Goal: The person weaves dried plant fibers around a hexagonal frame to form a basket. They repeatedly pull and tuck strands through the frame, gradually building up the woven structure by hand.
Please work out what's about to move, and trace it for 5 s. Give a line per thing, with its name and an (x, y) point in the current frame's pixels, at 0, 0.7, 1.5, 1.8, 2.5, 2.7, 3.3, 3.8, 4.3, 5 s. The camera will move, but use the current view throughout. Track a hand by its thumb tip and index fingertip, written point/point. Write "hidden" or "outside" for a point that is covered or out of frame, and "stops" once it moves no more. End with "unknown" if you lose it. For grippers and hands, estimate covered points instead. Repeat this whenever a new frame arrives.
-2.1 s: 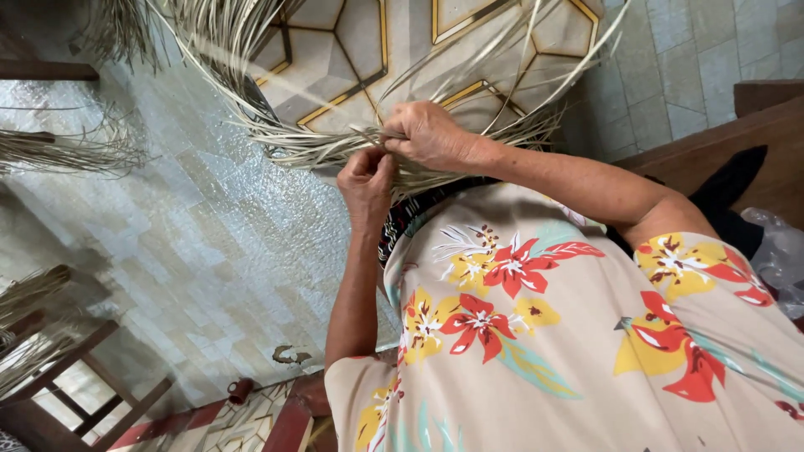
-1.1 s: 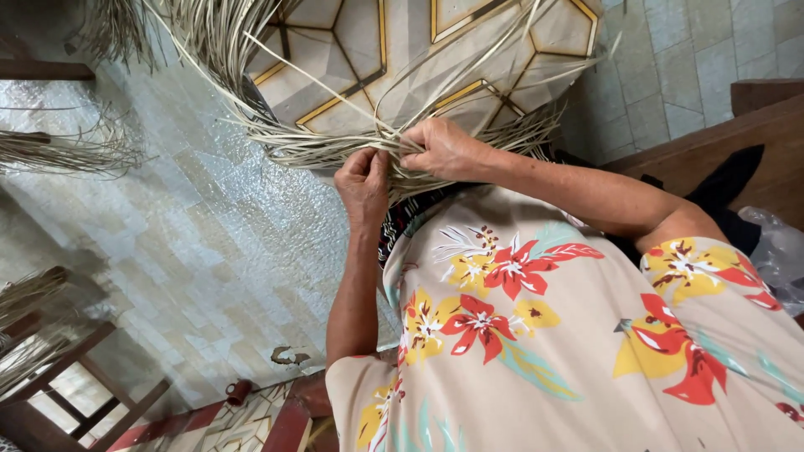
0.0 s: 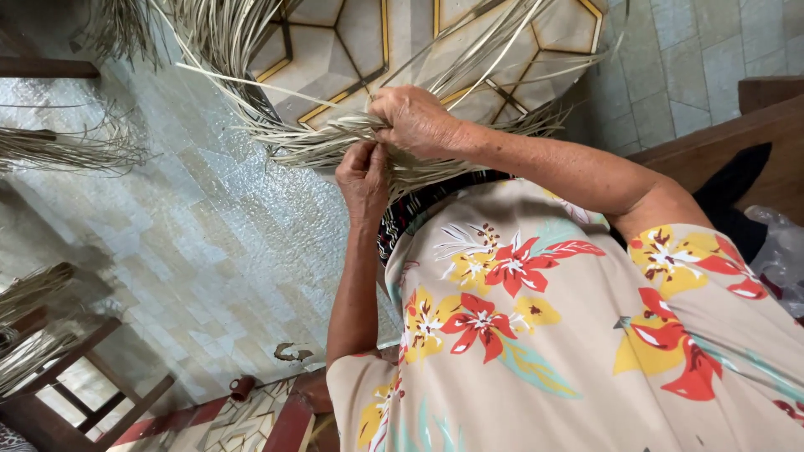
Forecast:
woven fiber piece with loose ends: (407, 163) (410, 164) (413, 145) (411, 148) (408, 149) (403, 163) stops
left hand: (381, 143)/(384, 149) (404, 151)/(379, 176) (394, 145)/(383, 146) (383, 135)/(376, 133) (388, 144)/(374, 143) (387, 145)/(374, 148) (354, 141)/(354, 152) (381, 154)/(369, 163) (383, 154)/(381, 153) (383, 154)/(382, 151)
right hand: (375, 137)/(391, 134) (360, 133)/(375, 136) (439, 195)/(444, 185) (434, 178)/(437, 173) (418, 181)/(428, 176) (387, 145)/(391, 148) (385, 142)/(386, 142) (383, 139)/(384, 142) (407, 157)/(405, 153) (385, 137)/(387, 139)

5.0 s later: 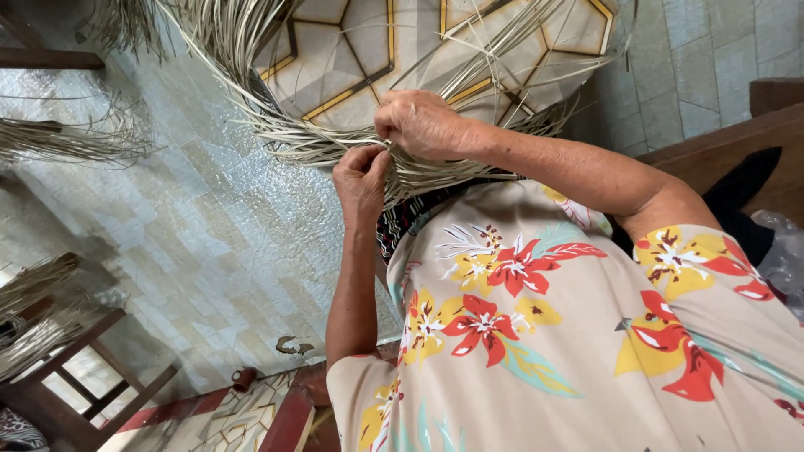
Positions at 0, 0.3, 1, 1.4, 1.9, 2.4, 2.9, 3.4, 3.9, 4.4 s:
woven fiber piece with loose ends: (407, 166) (411, 166) (411, 162) (406, 161) (408, 163) (417, 168) (418, 163) (411, 163) (412, 158) (425, 160)
left hand: (388, 152)/(387, 150) (384, 154)/(387, 153) (385, 150)/(383, 153) (389, 147)/(395, 146) (392, 149)/(391, 146) (398, 151)/(395, 154) (393, 147)/(395, 149) (396, 148)/(398, 151) (398, 146)/(398, 149) (399, 150)/(392, 167)
right hand: (391, 135)/(393, 137) (381, 147)/(383, 147) (379, 144)/(381, 138) (392, 169)/(398, 161) (406, 160)/(409, 162) (396, 143)/(373, 145) (389, 143)/(385, 139) (409, 151)/(432, 155) (422, 159)/(418, 160) (395, 134)/(386, 140)

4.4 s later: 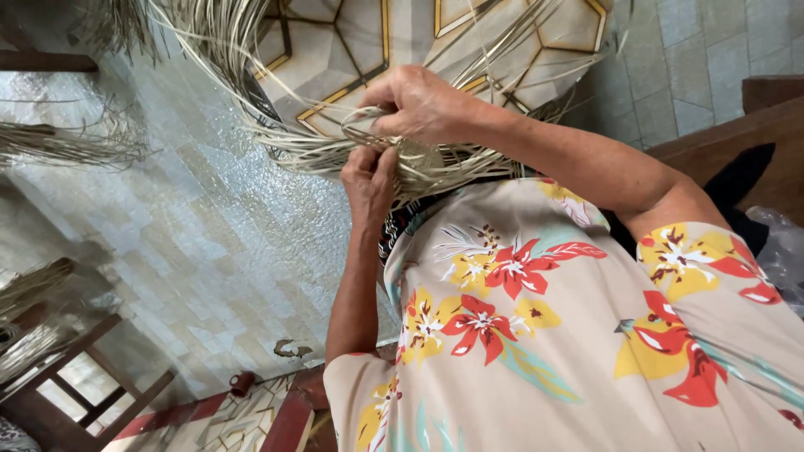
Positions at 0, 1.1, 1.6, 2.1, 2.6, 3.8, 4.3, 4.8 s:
woven fiber piece with loose ends: (415, 158) (403, 161) (411, 145) (411, 152) (411, 146) (398, 148) (386, 145) (397, 134)
left hand: (389, 149)/(382, 166) (387, 144)/(394, 152) (396, 142)/(390, 148) (244, 106)/(249, 111) (385, 137)/(378, 149) (392, 271)/(406, 259) (414, 323)/(423, 332) (392, 158)/(373, 152)
right hand: (384, 132)/(374, 139) (412, 165)/(415, 156) (415, 198)/(413, 190) (442, 173)/(444, 173) (463, 150)/(476, 151) (408, 137)/(427, 125) unknown

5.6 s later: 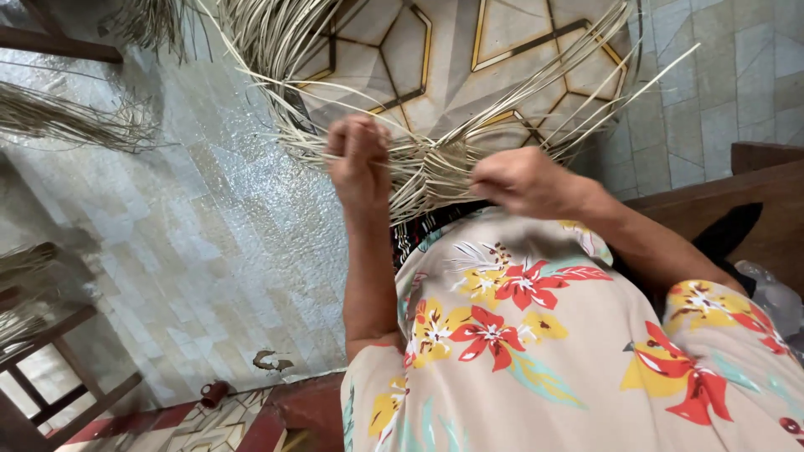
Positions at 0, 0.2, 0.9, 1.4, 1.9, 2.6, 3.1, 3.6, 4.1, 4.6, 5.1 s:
single dried fiber strand: (430, 156) (431, 138) (441, 88) (439, 82) (471, 93) (475, 104) (468, 101) (470, 88) (471, 88) (476, 95) (472, 102)
left hand: (362, 128)/(358, 133) (294, 104)/(293, 105) (449, 172)/(464, 147) (436, 152)/(437, 152) (418, 160)/(416, 165) (426, 161)/(426, 162) (424, 160)/(423, 162) (418, 159)/(419, 161) (420, 163)/(420, 163) (423, 163)/(424, 163) (429, 163)/(429, 163)
right hand: (476, 186)/(473, 185) (563, 179)/(559, 187) (471, 167)/(473, 172) (457, 134)/(469, 140) (554, 84)/(527, 80) (453, 153)/(463, 148) (511, 56)/(507, 63) (416, 154)/(416, 153) (414, 156)/(417, 154) (432, 165)/(434, 165) (441, 172)/(447, 170)

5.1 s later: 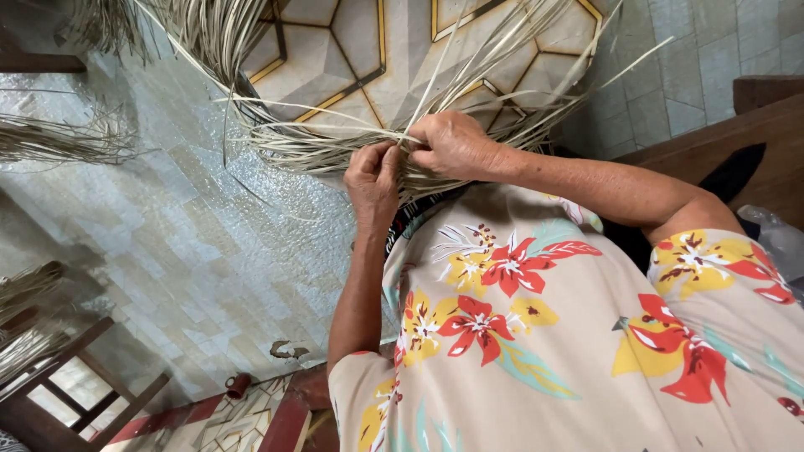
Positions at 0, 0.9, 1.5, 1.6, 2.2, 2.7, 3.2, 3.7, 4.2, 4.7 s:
woven fiber piece with loose ends: (415, 166) (417, 165) (414, 160) (411, 163) (419, 162) (412, 160) (417, 154) (416, 159) (427, 162) (404, 150)
left hand: (395, 148)/(396, 147) (392, 147)/(394, 150) (392, 146)/(395, 147) (394, 146)/(396, 146) (397, 148)/(388, 162) (392, 142)/(397, 150) (399, 139)/(398, 141) (296, 121)/(290, 128) (406, 151)/(386, 156) (354, 143)/(332, 139)
right hand: (411, 155)/(418, 152) (397, 146)/(392, 140) (420, 153)/(433, 158) (417, 160)/(424, 162) (391, 140)/(382, 148) (418, 159)/(421, 148) (432, 167)/(432, 161) (434, 176)/(442, 176) unknown

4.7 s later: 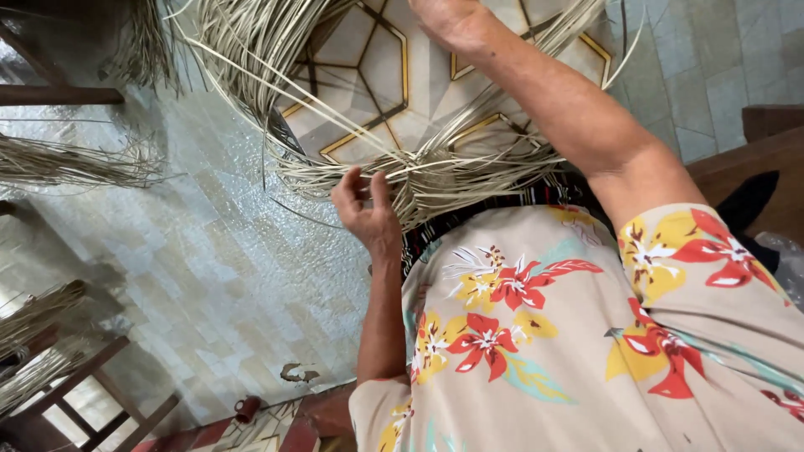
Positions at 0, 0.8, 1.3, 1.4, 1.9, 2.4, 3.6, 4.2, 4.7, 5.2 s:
single dried fiber strand: hidden (421, 130) (436, 97) (421, 72) (391, 163) (402, 163) (543, 121) (590, 170) (597, 129) (594, 128)
left hand: (381, 172)/(360, 168) (340, 115)/(341, 115) (283, 106)/(253, 107) (321, 138)/(309, 144) (285, 134)/(305, 129) (274, 116)/(198, 141) (394, 172)/(394, 175) (397, 178)/(400, 185) (404, 164)/(402, 164) (417, 179)/(414, 177)
right hand: (428, 6)/(435, 20) (489, 143)/(495, 148) (600, 88)/(604, 96) (577, 77)/(584, 80) (488, 207)/(495, 202) (530, 171)/(531, 168) (462, 152)/(470, 148) unknown

